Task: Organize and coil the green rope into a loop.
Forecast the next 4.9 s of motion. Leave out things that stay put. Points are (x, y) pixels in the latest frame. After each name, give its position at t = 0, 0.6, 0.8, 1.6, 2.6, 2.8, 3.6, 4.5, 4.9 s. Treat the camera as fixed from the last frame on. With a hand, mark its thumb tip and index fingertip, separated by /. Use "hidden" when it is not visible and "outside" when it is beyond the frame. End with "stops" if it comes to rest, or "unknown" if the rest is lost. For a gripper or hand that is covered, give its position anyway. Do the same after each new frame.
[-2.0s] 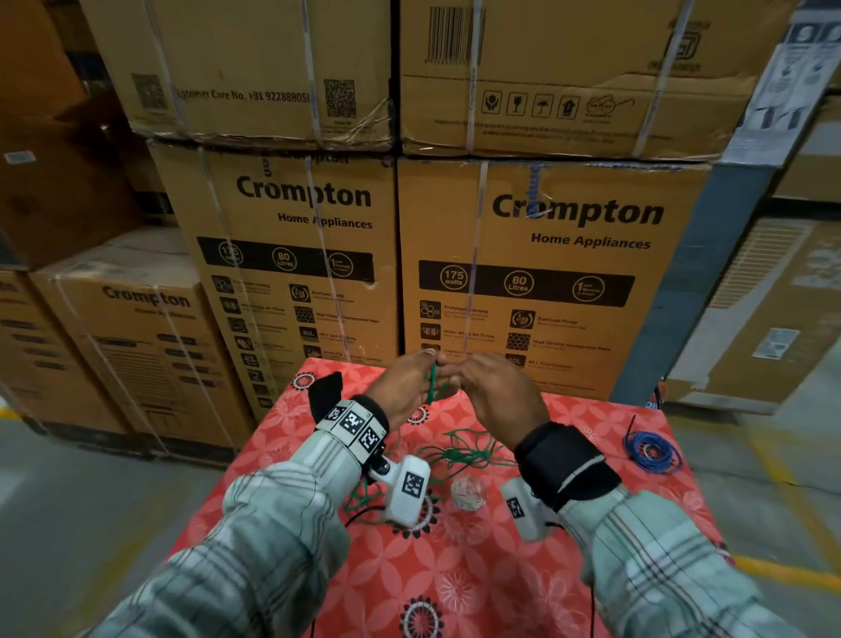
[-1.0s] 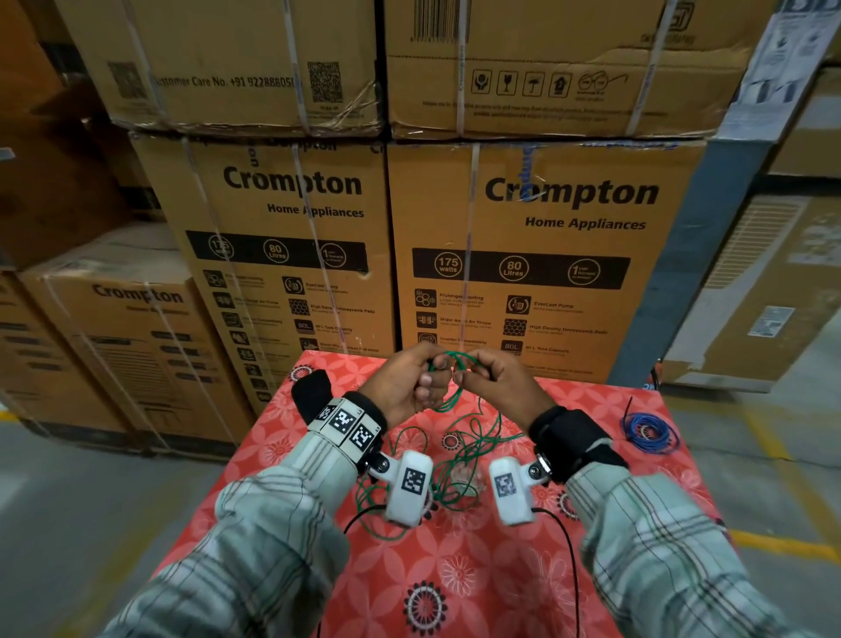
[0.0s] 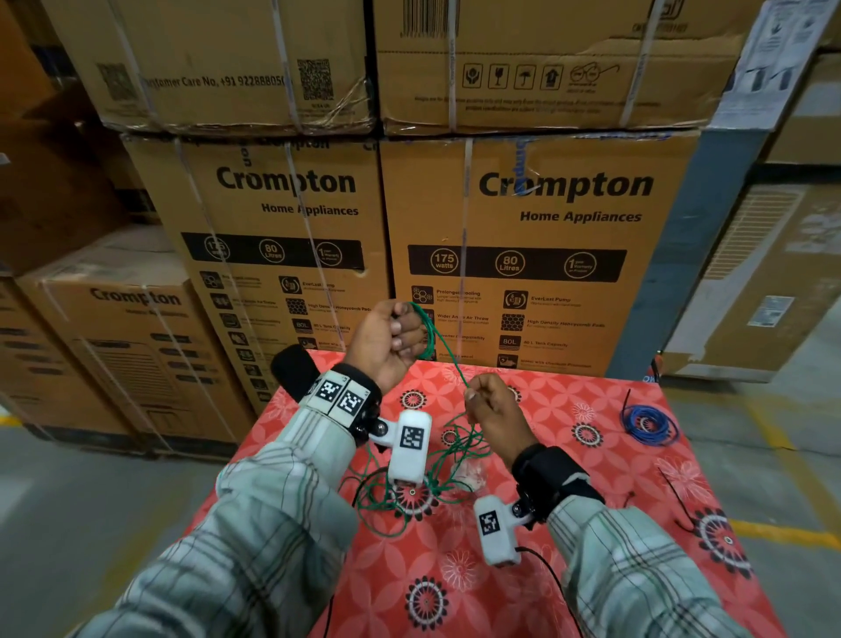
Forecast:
green rope: (453, 447) (457, 423) (458, 432) (455, 369) (442, 419) (440, 430) (410, 445) (449, 432) (433, 439)
left hand: (402, 311)/(399, 313) (375, 247)/(374, 248) (386, 268)/(389, 270) (369, 273)/(369, 273) (363, 274)/(364, 272) (366, 280)/(370, 281) (401, 375)/(405, 378) (429, 370)/(421, 376) (366, 288)/(365, 290)
right hand: (469, 392)/(471, 397) (476, 376)/(474, 381) (470, 375)/(463, 377) (476, 222)/(462, 225) (449, 365)/(451, 368) (448, 379)/(444, 378) (408, 402)/(413, 410) (465, 383)/(464, 397) (456, 411)/(454, 412)

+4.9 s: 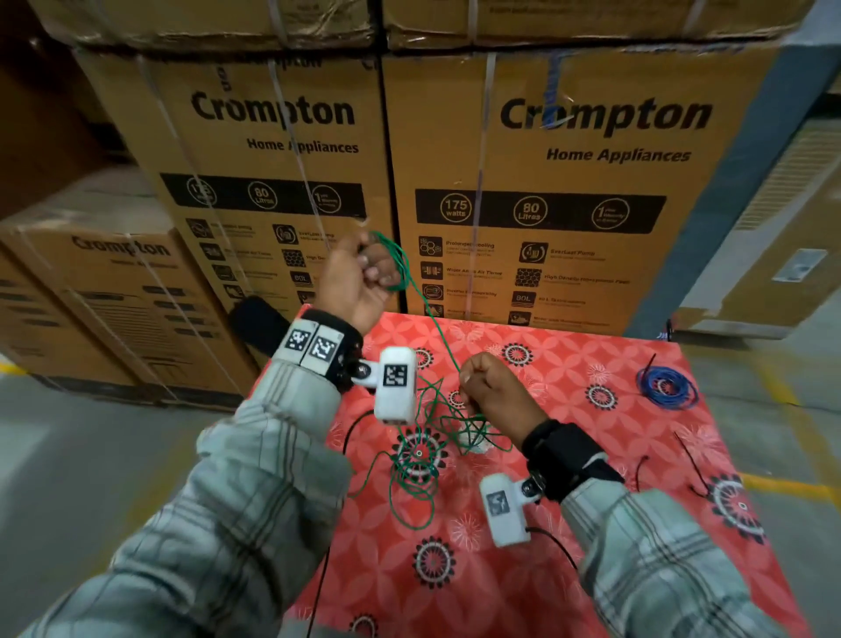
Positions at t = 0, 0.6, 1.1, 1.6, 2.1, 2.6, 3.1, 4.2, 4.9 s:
green rope: (444, 410) (434, 409) (443, 398) (432, 399) (436, 405) (434, 397) (431, 395) (447, 395) (420, 414)
left hand: (369, 240)/(367, 244) (389, 264)/(397, 272) (387, 278)/(393, 280) (376, 255)/(376, 256) (405, 281)/(415, 290) (436, 313)/(442, 329) (404, 284)/(399, 291) (413, 242)/(411, 247) (383, 245)/(394, 255)
right hand: (469, 378)/(466, 380) (448, 358)/(446, 364) (471, 305)/(449, 319) (479, 333)/(479, 339) (430, 328)/(428, 332) (442, 302)/(461, 311) (452, 343)/(450, 352) (443, 339)/(440, 332) (461, 357)/(456, 363)

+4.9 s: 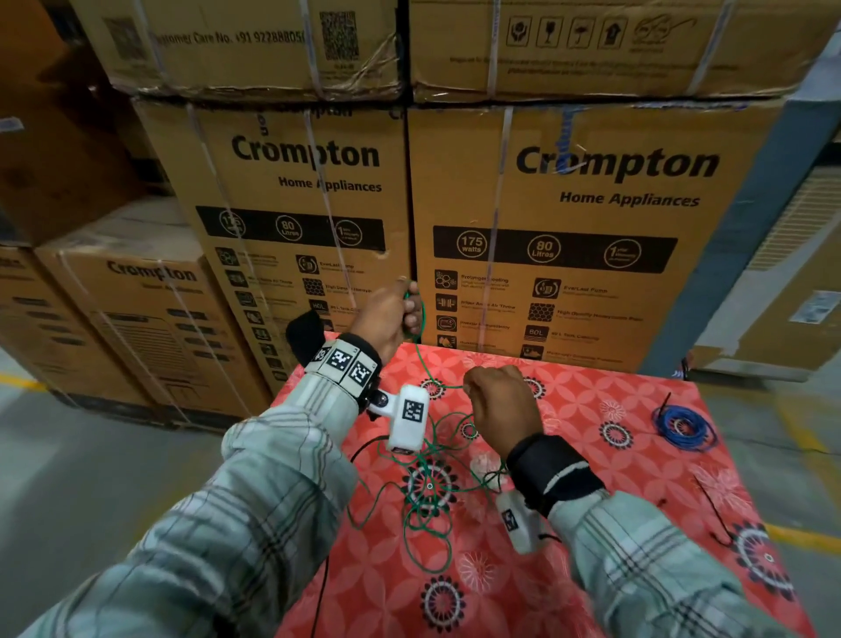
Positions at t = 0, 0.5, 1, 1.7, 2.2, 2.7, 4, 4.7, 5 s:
green rope: (434, 445) (449, 445) (450, 432) (447, 444) (451, 436) (455, 435) (471, 406) (445, 426) (446, 455)
left hand: (403, 279)/(413, 289) (440, 341)/(448, 347) (456, 350)/(453, 362) (404, 266)/(412, 273) (383, 272)/(392, 277) (419, 306)/(427, 311) (454, 271)/(456, 281) (392, 258)/(401, 264) (397, 293)/(409, 300)
right hand: (475, 389)/(470, 395) (474, 353)/(475, 368) (469, 344)/(495, 368) (472, 414)/(467, 410) (495, 402)/(485, 395) (493, 381)/(484, 388) (472, 357)/(482, 326) (466, 402)/(463, 402) (448, 415)/(455, 404)

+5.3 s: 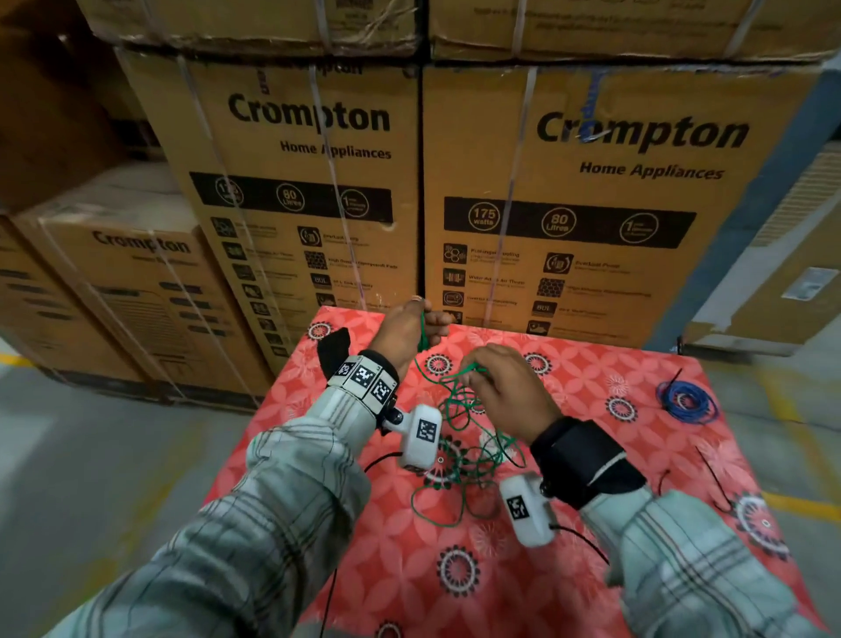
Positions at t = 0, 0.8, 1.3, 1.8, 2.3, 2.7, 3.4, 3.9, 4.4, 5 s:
green rope: (460, 418) (426, 426) (426, 418) (441, 406) (474, 403) (478, 408) (482, 375) (506, 348) (509, 339) (520, 270)
left hand: (419, 302)/(429, 306) (403, 357)/(411, 374) (414, 372)/(417, 394) (425, 346)/(425, 360) (448, 332)/(447, 342) (432, 277)/(437, 283) (478, 219)/(481, 232) (440, 183)/(452, 197) (467, 175)/(476, 187) (448, 160)/(458, 177)
right hand: (468, 375)/(463, 379) (444, 364)/(441, 371) (449, 347)/(444, 346) (480, 353)/(475, 346) (492, 344)/(487, 348) (524, 363)/(525, 370) (471, 311)/(477, 306) (529, 394)/(521, 393) (521, 372)/(525, 340) (515, 282)/(517, 255)

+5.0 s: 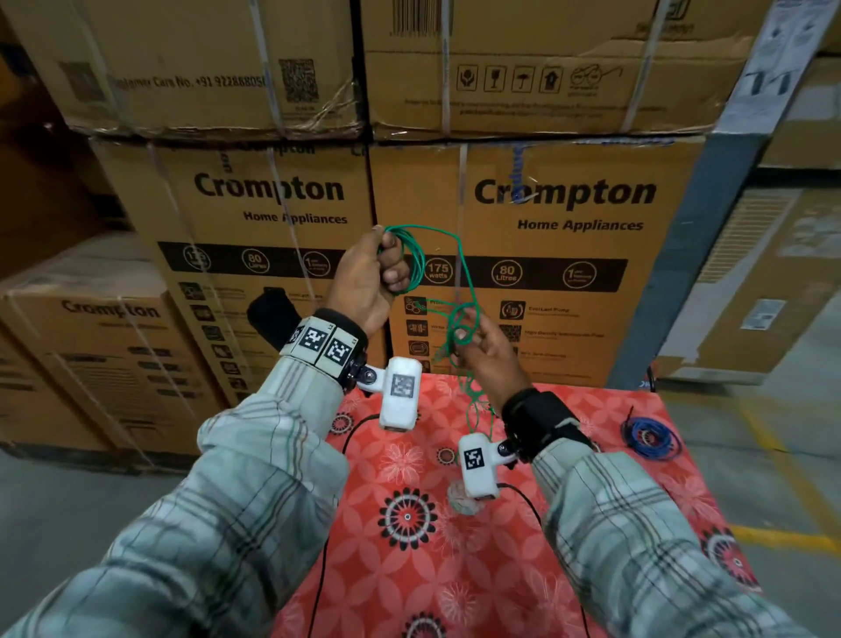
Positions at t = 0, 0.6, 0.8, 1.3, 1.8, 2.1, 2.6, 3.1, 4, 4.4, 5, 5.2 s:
green rope: (457, 322) (448, 419) (446, 413) (445, 412) (450, 426) (450, 428) (453, 427) (452, 416) (454, 410) (454, 395) (458, 390) (459, 389)
left hand: (380, 229)/(387, 244) (400, 316)/(405, 326) (404, 310)/(409, 323) (365, 271)/(370, 281) (384, 312)/(392, 320) (418, 350)/(424, 357) (432, 378)/(438, 397) (404, 320)/(402, 335) (390, 302)/(398, 320) (443, 326)/(426, 354) (457, 355)/(444, 353) (458, 352)/(447, 353)
right hand: (457, 333)/(458, 308) (487, 382)/(480, 380) (453, 349)/(445, 355) (459, 375)/(465, 384) (449, 385)/(450, 393) (438, 365)/(448, 378) (434, 368)/(448, 376) (445, 383)/(449, 388) (474, 393)/(471, 404) (462, 373)/(460, 372) (487, 361)/(480, 356) (471, 364)/(473, 369)

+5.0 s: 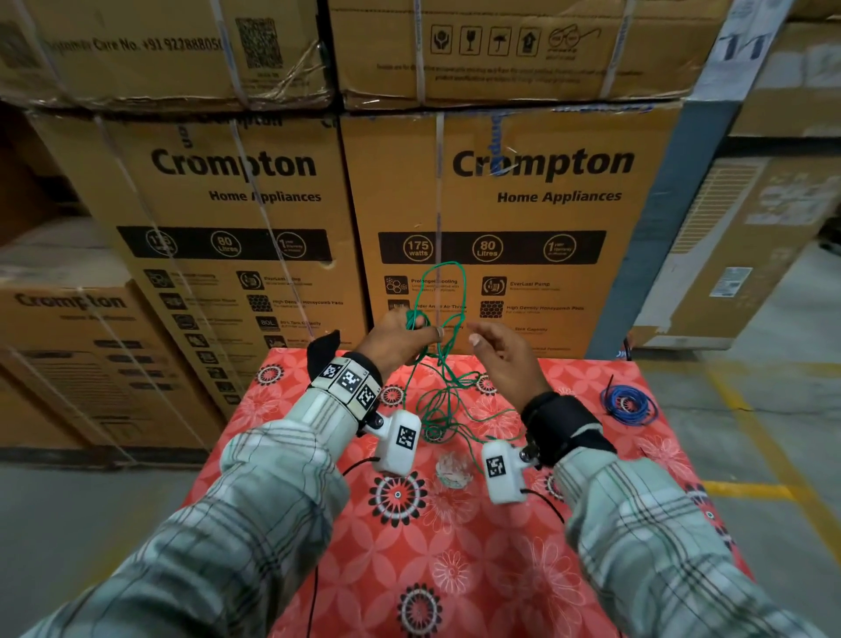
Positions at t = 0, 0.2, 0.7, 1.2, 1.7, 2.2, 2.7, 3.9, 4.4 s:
green rope: (443, 368) (444, 367) (458, 359) (458, 354) (466, 374) (466, 370) (425, 348) (444, 387) (435, 362)
left hand: (441, 333)/(427, 331) (441, 330)/(431, 331) (399, 309)/(400, 314) (412, 302)/(409, 306) (407, 305)/(405, 310) (403, 298)/(408, 299) (364, 276)/(363, 280) (393, 303)/(398, 325) (303, 258)/(315, 270)
right hand: (471, 338)/(464, 333) (455, 341)/(457, 346) (475, 329)/(480, 342) (473, 314)/(468, 329) (475, 344)/(479, 342) (493, 320)/(494, 327) (499, 313)/(495, 310) (465, 386)/(476, 405) (526, 432)/(531, 437)

